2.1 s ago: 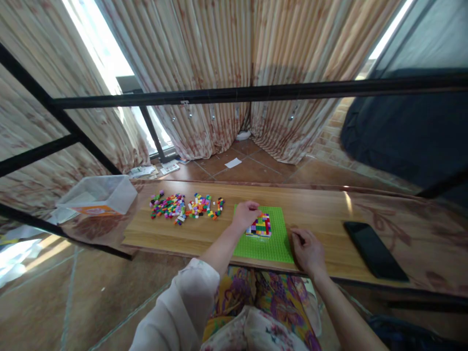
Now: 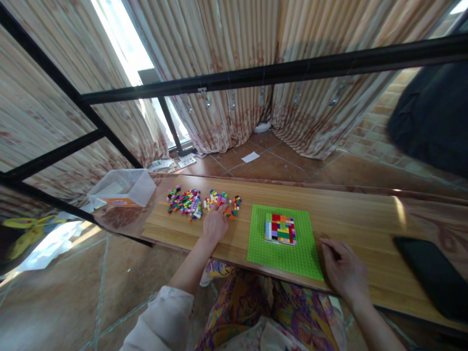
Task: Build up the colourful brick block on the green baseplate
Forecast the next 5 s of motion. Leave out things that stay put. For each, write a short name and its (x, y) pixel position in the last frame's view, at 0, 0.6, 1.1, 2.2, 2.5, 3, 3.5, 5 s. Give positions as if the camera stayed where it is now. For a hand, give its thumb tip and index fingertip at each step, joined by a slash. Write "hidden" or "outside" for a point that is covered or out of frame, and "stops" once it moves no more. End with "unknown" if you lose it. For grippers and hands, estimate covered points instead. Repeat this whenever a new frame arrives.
left hand: (222, 216)/(228, 206) (223, 212)/(231, 202) (220, 207)/(224, 204) (228, 225)/(228, 221) (219, 228)/(222, 227) (210, 226)/(212, 223) (210, 228)/(213, 223) (222, 211)/(224, 209)

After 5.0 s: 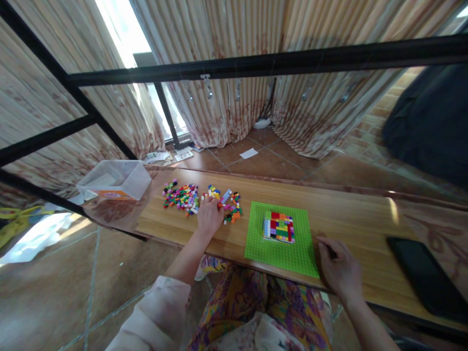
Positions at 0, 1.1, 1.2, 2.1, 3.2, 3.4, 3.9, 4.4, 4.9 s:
yellow brick: hidden hidden hidden hidden hidden hidden (212, 197) (232, 202) (256, 208)
left hand: (220, 207)/(222, 206) (266, 223)/(271, 221) (267, 222)/(272, 220) (266, 223)/(271, 220) (270, 217)/(266, 213) (270, 217)/(266, 213) (240, 209)/(240, 206) (216, 200)/(219, 196) (226, 199)/(228, 195)

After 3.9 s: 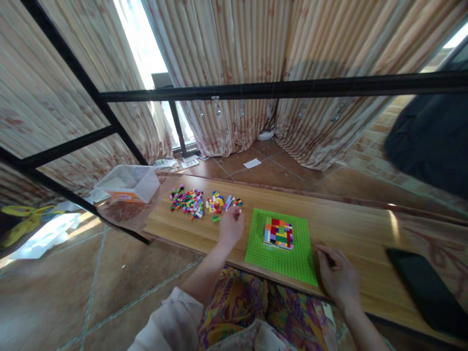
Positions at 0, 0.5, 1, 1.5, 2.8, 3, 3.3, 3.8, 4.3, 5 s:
yellow brick: (217, 202) (235, 207) (258, 213) (286, 222) (293, 225) (290, 224) stops
left hand: (243, 215)/(243, 211) (220, 205)/(223, 201) (230, 205)/(231, 201) (282, 228)/(290, 220) (292, 233)/(294, 224) (288, 230)/(292, 225) (288, 230)/(291, 225) (290, 230)/(291, 224) (287, 222)/(291, 224) (286, 225)/(289, 216)

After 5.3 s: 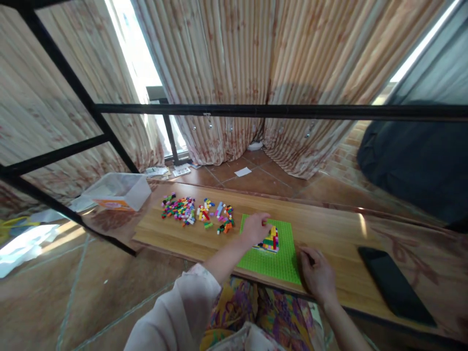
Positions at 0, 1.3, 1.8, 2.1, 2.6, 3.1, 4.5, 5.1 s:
long light blue brick: (220, 208) (264, 251) (269, 262) (268, 263) (287, 259) (282, 235) (277, 234) (278, 235)
long light blue brick: hidden (257, 260) hidden hidden hidden (213, 237) stops
small pink brick: hidden (260, 266) (250, 262) (244, 260) (235, 257) hidden hidden hidden
left hand: (268, 226)/(270, 217) (258, 256)/(261, 255) (273, 262)/(273, 263) (272, 262)/(271, 261) (242, 244)/(238, 247) (221, 233)/(220, 234) stops
right hand: (302, 253)/(298, 251) (283, 248)/(278, 246) (273, 255)/(267, 254) (273, 257)/(267, 257) (296, 254)/(287, 252) (282, 228)/(279, 228) (276, 225)/(274, 229) (277, 227)/(273, 229)

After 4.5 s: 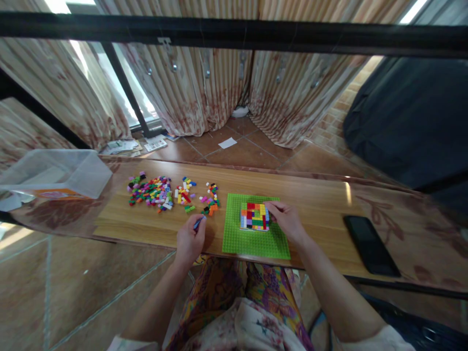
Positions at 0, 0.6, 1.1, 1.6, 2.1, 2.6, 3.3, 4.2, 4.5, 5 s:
long light blue brick: (197, 223) (197, 224) (218, 237) (236, 247) (241, 255) (232, 253) (200, 217) stops
small pink brick: hidden hidden (221, 243) (232, 253) (246, 266) (267, 248) (251, 256) (210, 228) (209, 218) hidden
long red brick: (186, 197) (186, 197) (186, 197) (186, 197) (186, 197) (186, 197) (186, 197) (186, 197) (186, 197) (191, 207)
orange brick: (214, 209) (214, 209) (214, 209) (214, 209) (214, 209) (214, 209) (214, 209) (184, 217) (185, 220) hidden
left hand: (205, 220)/(205, 219) (205, 221)/(206, 219) (219, 236)/(220, 230) (242, 254)/(241, 242) (247, 259)/(245, 252) (233, 247)/(232, 242) (202, 220)/(203, 210) (188, 219)/(191, 213) (185, 222)/(189, 216) (190, 224)/(192, 219)
right hand: (265, 204)/(262, 208) (266, 205)/(262, 207) (263, 241)/(257, 235) (237, 259)/(235, 260) (246, 266)/(243, 265) (268, 251)/(264, 249) (250, 260)/(248, 255) (213, 229)/(208, 229) (212, 219)/(209, 217) (188, 204)/(190, 204)

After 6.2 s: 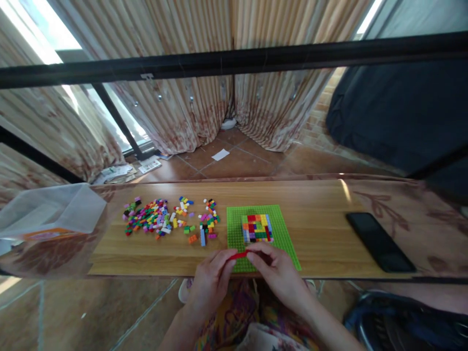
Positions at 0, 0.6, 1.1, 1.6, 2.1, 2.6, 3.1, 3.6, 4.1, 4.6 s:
long red brick: (238, 255) (257, 239) (257, 228) (258, 227) (262, 228) (261, 228) stops
orange brick: (193, 238) (193, 238) (193, 238) (193, 238) (193, 238) (193, 238) (193, 238) (193, 238) (192, 240) (215, 233)
left hand: (233, 262)/(239, 254) (252, 243)/(254, 238) (257, 242)/(254, 229) (258, 239)/(251, 223) (257, 230)/(256, 228) (257, 228)/(257, 228) (257, 229)/(257, 230) (251, 234)/(249, 222) (188, 247)/(189, 236) (217, 235)/(221, 231)
right hand: (249, 253)/(244, 255) (271, 241)/(263, 239) (268, 228)/(263, 228) (269, 226)/(266, 222) (269, 224)/(267, 220) (268, 222)/(267, 218) (267, 222)/(265, 218) (266, 223)/(265, 220) (300, 232)/(298, 229) (298, 240)/(294, 237)

